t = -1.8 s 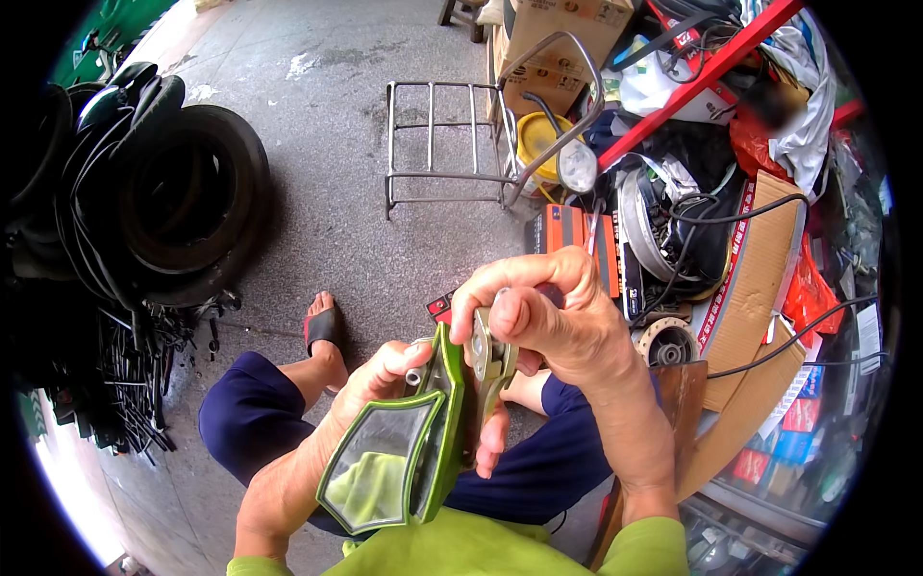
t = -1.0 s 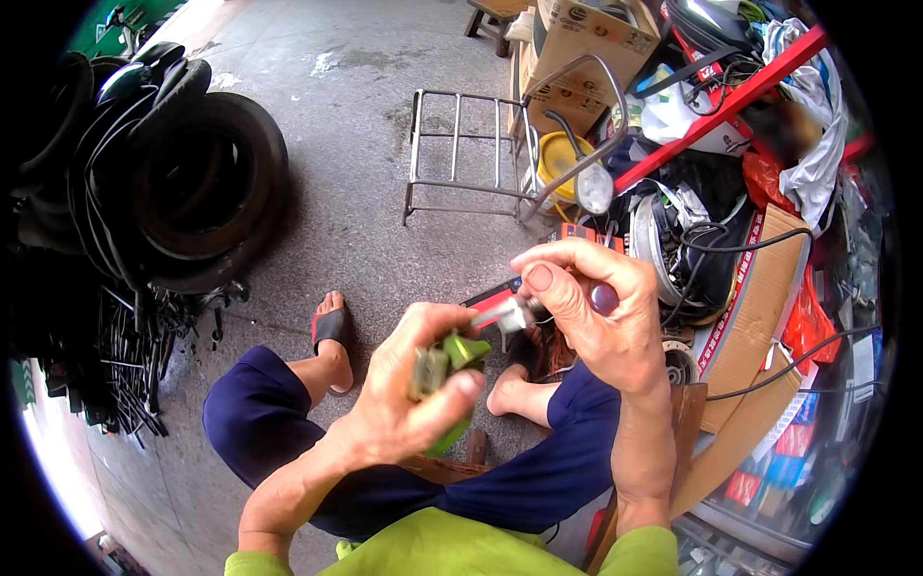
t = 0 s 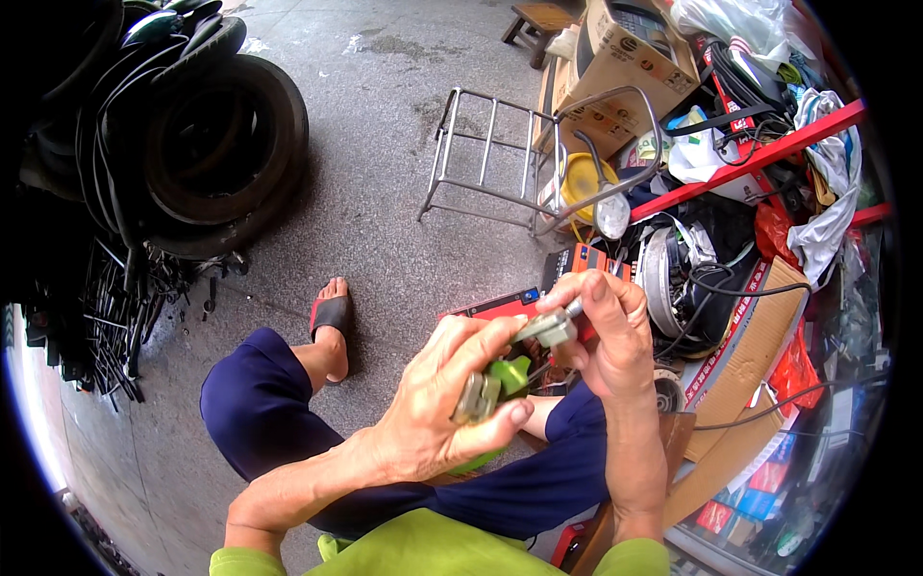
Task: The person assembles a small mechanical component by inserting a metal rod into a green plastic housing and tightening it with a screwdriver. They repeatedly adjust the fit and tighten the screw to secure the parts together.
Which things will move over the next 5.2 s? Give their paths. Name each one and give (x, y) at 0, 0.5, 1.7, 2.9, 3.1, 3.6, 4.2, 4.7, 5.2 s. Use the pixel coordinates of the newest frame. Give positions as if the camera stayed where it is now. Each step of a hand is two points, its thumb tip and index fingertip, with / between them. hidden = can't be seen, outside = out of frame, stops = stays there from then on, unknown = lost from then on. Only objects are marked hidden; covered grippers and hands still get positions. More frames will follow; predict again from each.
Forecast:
green side mirror with metal stem: (490, 396) (463, 427) (447, 447) (483, 300) (502, 279) (517, 310) (479, 359) (534, 331) (487, 316)
green side mirror with metal stem: (541, 338) (506, 362) (488, 333) (512, 283) (532, 270) (527, 197) (562, 292) (597, 250) (567, 245)
red-handled screwdriver: (586, 331) (612, 317) hidden (551, 357) (559, 399) hidden hidden hidden hidden
left hand: (520, 410)/(518, 318) (493, 320)/(514, 321) (528, 406)/(520, 366) (426, 160)/(494, 221) (461, 161)/(513, 204) (503, 245)/(506, 204) (509, 249)/(541, 242) (551, 278)/(571, 230) (506, 250)/(528, 211)
right hand: (598, 273)/(546, 303) (561, 283)/(546, 274) (498, 378)/(507, 316) (503, 378)/(508, 271) (530, 350)/(525, 262) (558, 326)/(515, 278) (576, 320)/(578, 320) (605, 284)/(604, 274) (586, 271)/(600, 257)

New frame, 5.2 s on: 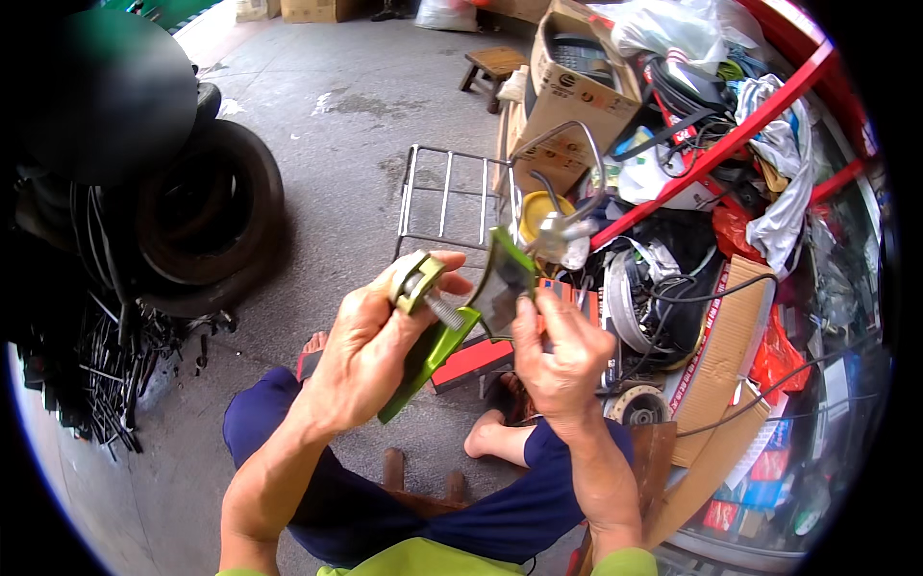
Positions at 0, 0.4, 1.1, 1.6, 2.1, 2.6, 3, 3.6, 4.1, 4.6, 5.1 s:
green side mirror with metal stem: (427, 353) (435, 367) (447, 359) (457, 361) (397, 379) (413, 387) (385, 397) (392, 409) (388, 411) (450, 373) (446, 370)
green side mirror with metal stem: (505, 285) (480, 306) (493, 299) (499, 301) (475, 339) (481, 334) (472, 349) (487, 368) (477, 413) (502, 323) (496, 320)
left hand: (434, 297)/(457, 262) (437, 297)/(468, 261) (459, 312)/(486, 275) (461, 323)/(485, 270) (415, 298)/(467, 264) (414, 337)/(473, 294) (419, 343)/(470, 302) (419, 335)/(477, 311) (406, 345)/(475, 322) (428, 359)/(470, 295) (436, 346)/(461, 298)
right hand: (526, 306)/(536, 291) (493, 338)/(509, 310) (483, 347)/(495, 319) (479, 342)/(483, 322) (503, 351)/(503, 342) (495, 349)/(498, 327) (485, 355)/(481, 326) (496, 374)/(490, 347) (503, 400)/(501, 373) (480, 364)/(479, 337) (479, 366)/(480, 337)

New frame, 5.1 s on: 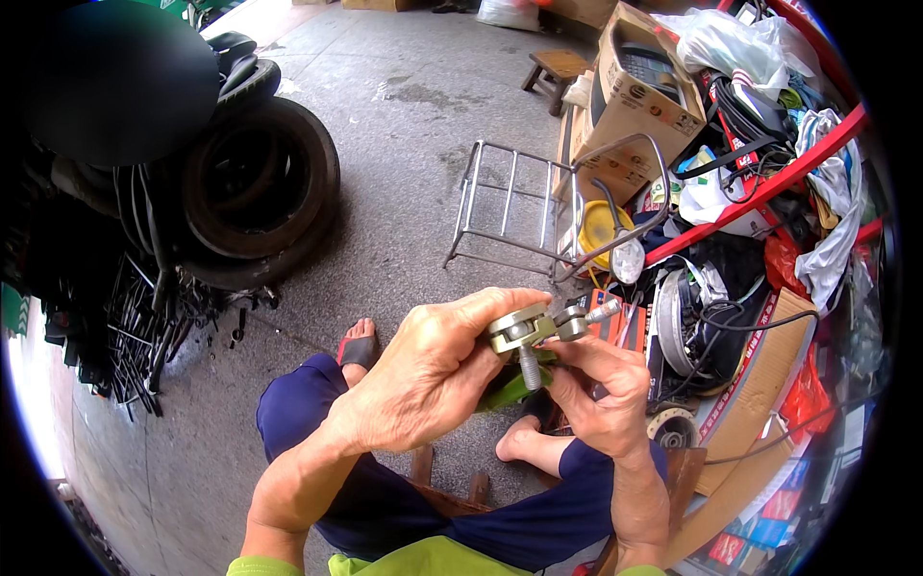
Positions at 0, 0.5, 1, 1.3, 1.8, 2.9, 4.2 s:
green side mirror with metal stem: (516, 374) (498, 388) (502, 377) (489, 360) (513, 347) (503, 349) (494, 440)
green side mirror with metal stem: (568, 328) (556, 344) (555, 338) (539, 339) (546, 340) (540, 350) (567, 419)
red-handled screwdriver: hidden hidden hidden hidden hidden (605, 376) (631, 395)
left hand: (510, 350)/(539, 303) (520, 335)/(540, 315) (515, 340)/(529, 320) (497, 324)/(519, 306) (492, 330)/(524, 286) (498, 320)/(516, 301) (543, 396)/(555, 328)
right hand: (542, 372)/(548, 344) (540, 384)/(544, 353) (541, 373)/(541, 344) (555, 355)/(566, 334) (554, 354)/(567, 331) (558, 345)/(567, 324) (585, 370)/(592, 321)

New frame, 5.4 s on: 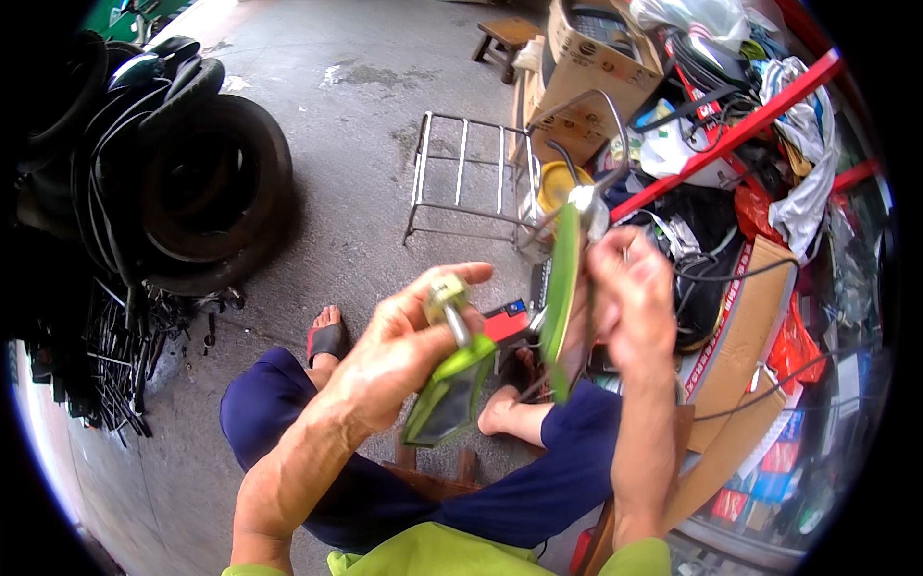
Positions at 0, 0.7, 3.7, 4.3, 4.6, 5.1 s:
green side mirror with metal stem: (450, 386) (465, 364) (489, 393) (489, 374) (492, 373) (494, 338)
green side mirror with metal stem: (567, 300) (590, 309) stops
red-handled screwdriver: hidden hidden hidden (688, 388) (704, 400) (694, 347)
left hand: (475, 322)/(484, 273) (471, 293)/(491, 280) (522, 306)/(545, 278) (508, 297)/(515, 268) (506, 288)/(512, 265) (488, 270)/(488, 244)
right hand: (596, 243)/(599, 241) (599, 283)/(605, 279) unknown

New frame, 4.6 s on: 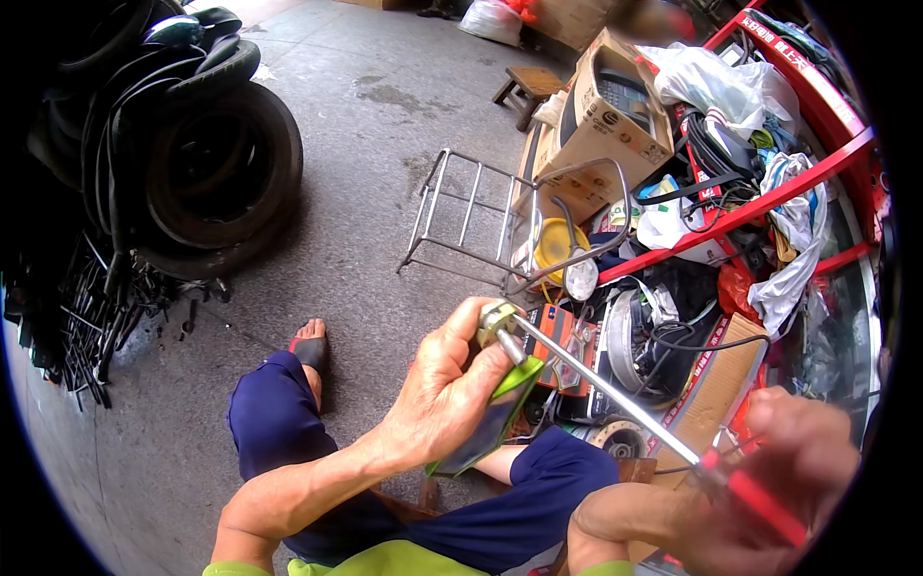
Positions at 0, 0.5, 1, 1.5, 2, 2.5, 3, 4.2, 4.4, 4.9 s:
green side mirror with metal stem: (490, 413) (496, 383) (485, 389) (489, 343) (409, 276) (415, 263) (459, 354) (482, 302) (459, 301) (506, 303)
red-handled screwdriver: (678, 446) (672, 406) (667, 393) (668, 369) (596, 259) (594, 263) (647, 294) (611, 294) (611, 301) (618, 307)
left hand: (515, 341)/(520, 320) (500, 322)/(502, 298) (490, 317)/(492, 292) (475, 312)/(473, 272) (411, 276)/(328, 208) (397, 289)/(368, 223) (468, 281)/(461, 261) (460, 282)/(431, 221) (463, 300)/(390, 223) (479, 325)/(458, 286)

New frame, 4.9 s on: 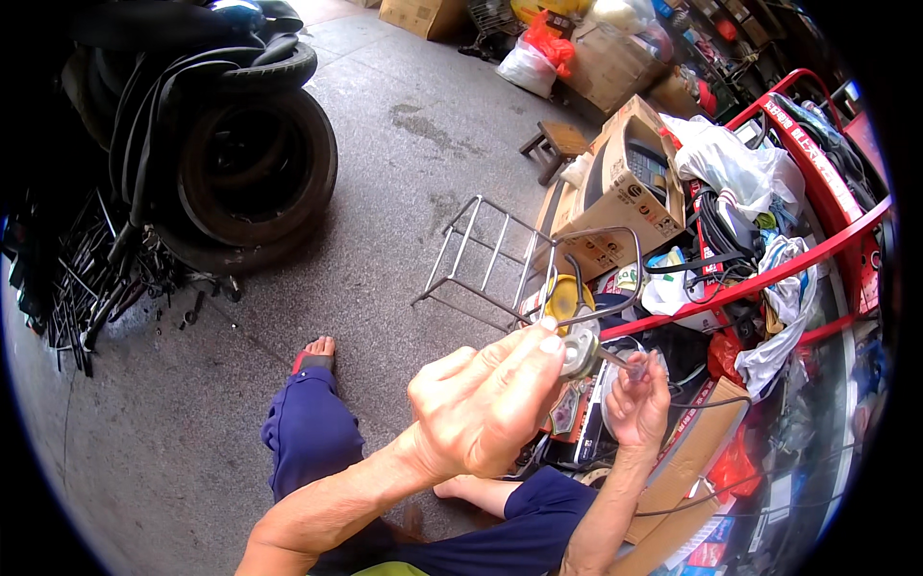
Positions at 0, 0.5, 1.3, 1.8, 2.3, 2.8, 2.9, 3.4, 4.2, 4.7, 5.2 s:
green side mirror with metal stem: (574, 354) (518, 372) (486, 450) (477, 443) (483, 437) (478, 438) (478, 437) (478, 441) (545, 405) (515, 446) (502, 444)
green side mirror with metal stem: (570, 407) (570, 407) (570, 407) (570, 407) (573, 398) (589, 401) (602, 403) (640, 425) (618, 420) (568, 404) (575, 419)
red-handled screwdriver: (627, 364) (624, 359) (694, 421) hidden hidden hidden hidden (587, 475) (620, 435) hidden hidden
left hand: (541, 369)/(547, 337) (510, 336)/(505, 319) (529, 393)/(527, 385) (519, 384)/(516, 371) (527, 382)/(524, 367) (524, 379)/(522, 366) (524, 379)/(522, 367) (524, 382)/(524, 371) (549, 384)/(539, 364) (555, 393)/(559, 361) (543, 382)/(545, 365)
right hand: (659, 355)/(636, 358) (677, 374)/(676, 366) (756, 404)/(753, 403) (542, 406)/(579, 388) (549, 411)/(562, 411) (579, 403)/(578, 398) (595, 408)/(585, 387) (625, 452)/(599, 406) (589, 436)/(597, 385) (551, 392)/(562, 395) (578, 377)/(592, 383)

